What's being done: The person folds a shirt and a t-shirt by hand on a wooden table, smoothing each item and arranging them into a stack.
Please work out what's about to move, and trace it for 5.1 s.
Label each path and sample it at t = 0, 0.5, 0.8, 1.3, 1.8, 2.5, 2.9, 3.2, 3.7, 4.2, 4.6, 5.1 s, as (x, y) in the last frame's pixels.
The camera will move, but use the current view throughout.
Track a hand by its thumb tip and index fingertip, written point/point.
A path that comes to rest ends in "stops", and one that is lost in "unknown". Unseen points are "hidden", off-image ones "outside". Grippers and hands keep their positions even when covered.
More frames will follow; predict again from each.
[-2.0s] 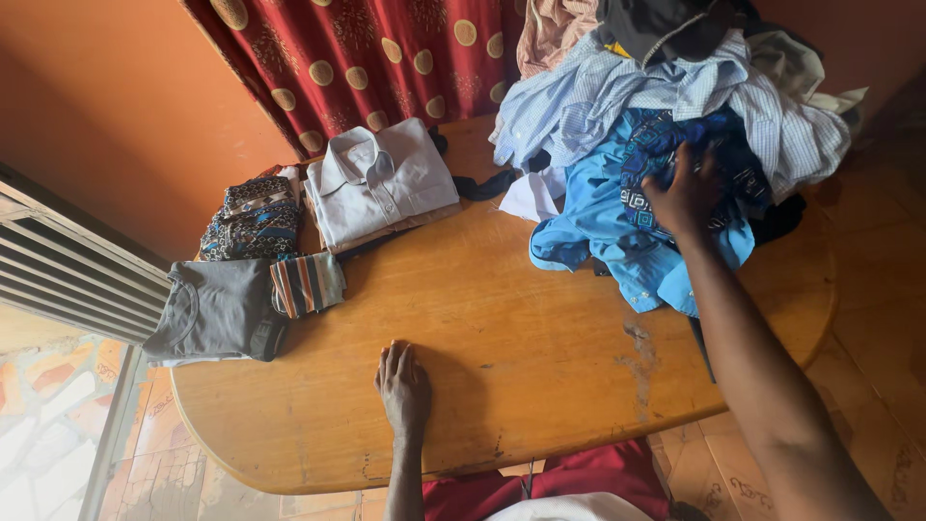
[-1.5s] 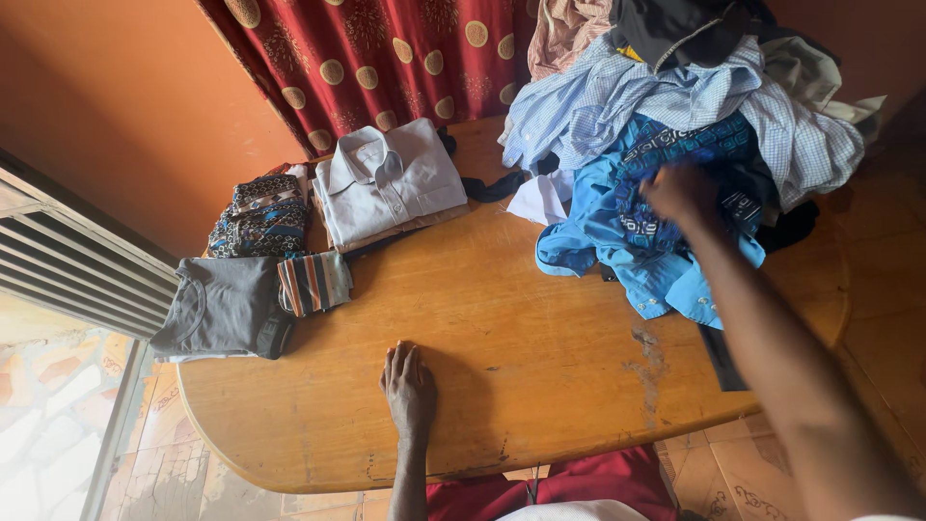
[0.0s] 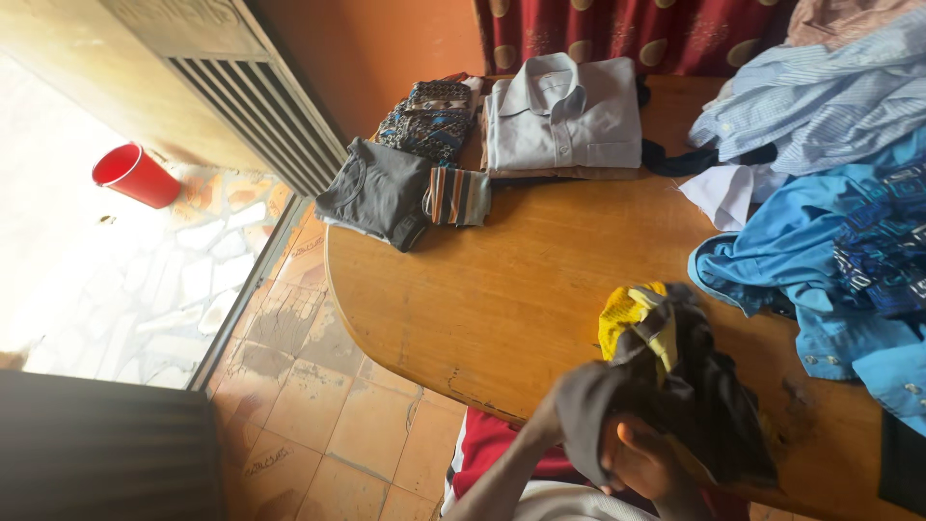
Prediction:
dark grey and yellow t-shirt: (668, 379) (608, 364) (594, 346) (668, 302) (712, 192) (645, 281) (640, 291) (638, 286) (647, 331) (672, 352) (624, 339) (629, 353)
left hand: (611, 425)/(627, 386) (606, 391)/(613, 380) (572, 357)/(582, 340) (460, 279)/(467, 266) (420, 220)/(410, 180) (573, 360)/(574, 344) (522, 327)/(519, 323) (506, 297)/(496, 300) (691, 472)/(691, 463) (628, 440)/(625, 430) outside/(676, 491) unknown
right hand: (634, 428)/(608, 456) (617, 435)/(645, 373) (668, 388)/(665, 362) (866, 365)/(892, 347) outside (572, 377)/(581, 338) (732, 351)/(724, 332) (780, 363)/(781, 335) (604, 361)/(585, 335) (637, 319)/(618, 287) (603, 292)/(572, 288) (667, 359)/(670, 338)

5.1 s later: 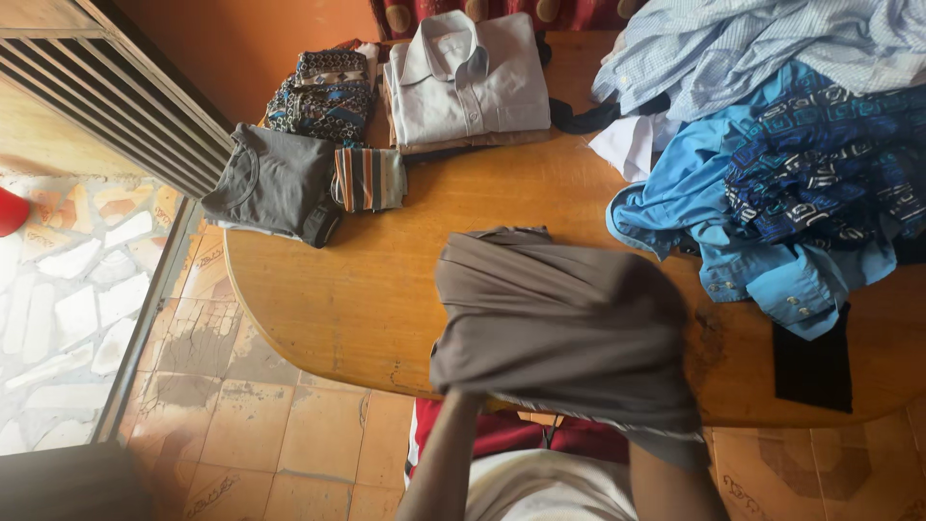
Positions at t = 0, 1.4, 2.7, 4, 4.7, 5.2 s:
dark grey and yellow t-shirt: (561, 326) (515, 350) (596, 432) (539, 346) (523, 367) (538, 366)
right hand: (601, 317)/(602, 295) (694, 286)/(676, 250) (645, 286)/(621, 252) (651, 336)/(652, 328) (701, 374)/(694, 371) (690, 349)/(698, 310)

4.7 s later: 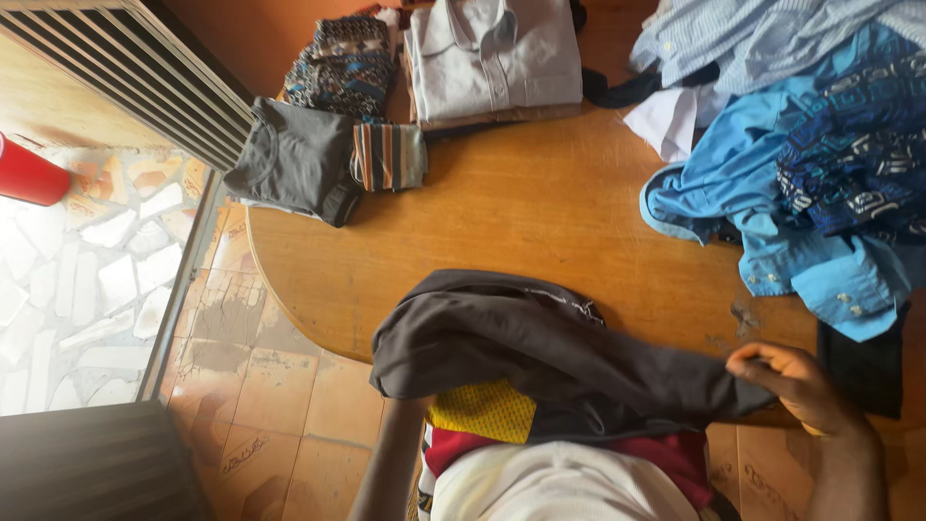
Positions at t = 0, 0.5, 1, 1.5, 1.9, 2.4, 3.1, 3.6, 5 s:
dark grey and yellow t-shirt: (543, 362) (558, 361) (528, 358) (548, 341) (555, 343) (550, 359) (308, 209) (504, 222) (537, 229)
left hand: (442, 331)/(445, 312) (447, 408)/(446, 401) (233, 326)/(199, 304) (478, 279)/(473, 259) (508, 255)/(514, 239) (456, 314)/(447, 286) (21, 233)/(39, 230) (574, 368)/(564, 356) (324, 293)/(326, 291)
right hand: (733, 375)/(725, 371) (722, 348)/(732, 307) (842, 313)/(823, 308) (650, 319)/(647, 305) (648, 293)/(647, 287) (698, 291)/(696, 273) (582, 5)/outside (661, 16)/(651, 21) (720, 331)/(705, 313)

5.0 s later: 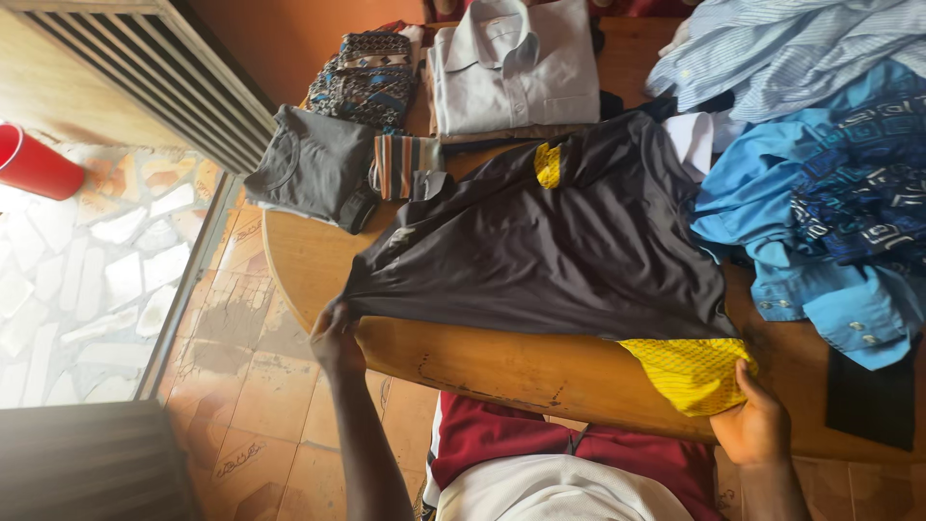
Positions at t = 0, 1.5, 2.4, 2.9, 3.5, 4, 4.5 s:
dark grey and yellow t-shirt: (557, 253) (556, 287) (556, 300) (547, 156) (585, 188) (582, 261) (568, 277)
left hand: (343, 306)/(345, 304) (338, 342)/(350, 343) (353, 397)/(361, 378) (266, 104)/(257, 98) (368, 263)/(355, 245) (384, 341)/(374, 333) (413, 258)/(409, 265)
right hand: (742, 367)/(726, 347) (769, 382)/(742, 381) (761, 411)/(753, 391) (894, 52)/(865, 35) (868, 299)/(860, 282) (759, 421)/(752, 405) (735, 292)/(724, 287)

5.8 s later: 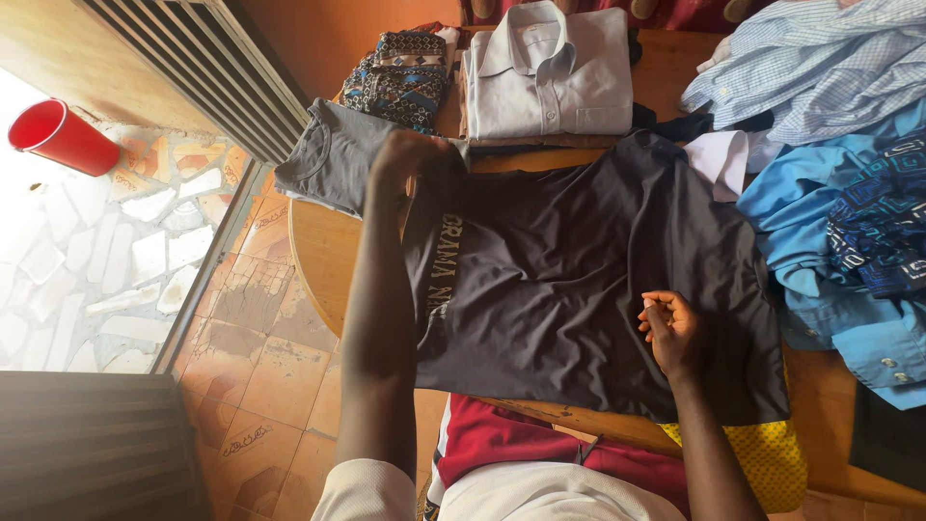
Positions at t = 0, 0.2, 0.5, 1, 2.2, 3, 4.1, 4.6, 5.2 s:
dark grey and yellow t-shirt: (586, 289) (581, 282) (575, 282) (586, 282) (563, 275) (576, 288) (565, 308) (571, 302) (582, 311)
left hand: (440, 145)/(435, 154) (382, 125)/(393, 114) (382, 133)/(379, 131) (410, 170)/(388, 144) (388, 303)/(361, 289) (378, 380)/(370, 377) (352, 327)/(357, 321) (362, 350)/(356, 354) (377, 346)/(365, 347)
right hand: (645, 303)/(642, 298) (646, 303)/(643, 298) (645, 302)/(641, 299) (646, 301)/(641, 298) (700, 291)/(715, 272) (779, 453)/(789, 459) (816, 292)/(794, 275) (786, 385)/(821, 369) (782, 390)/(792, 375)

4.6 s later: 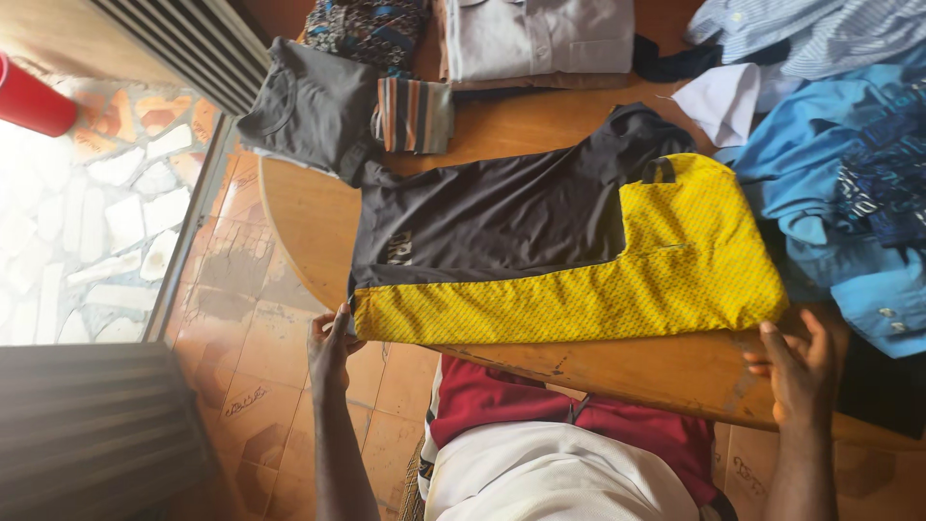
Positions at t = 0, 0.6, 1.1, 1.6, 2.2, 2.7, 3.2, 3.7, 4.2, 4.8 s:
dark grey and yellow t-shirt: (557, 253) (569, 261) (567, 263) (567, 263) (567, 263) (551, 276) (556, 275) (555, 272) (548, 276) (550, 277)
left hand: (344, 308)/(338, 313) (359, 304)/(347, 305) (364, 288)/(370, 276) (520, 295)/(535, 282) (569, 281)/(567, 283) (668, 187)/(655, 187) (692, 148)/(689, 140) (679, 187)/(679, 167) (642, 219)/(654, 213) (616, 180)/(604, 172)
right hand: (769, 331)/(803, 315) (765, 336)/(775, 321) (771, 332)/(783, 322) (684, 288)/(689, 261) (682, 288)/(695, 255) stops

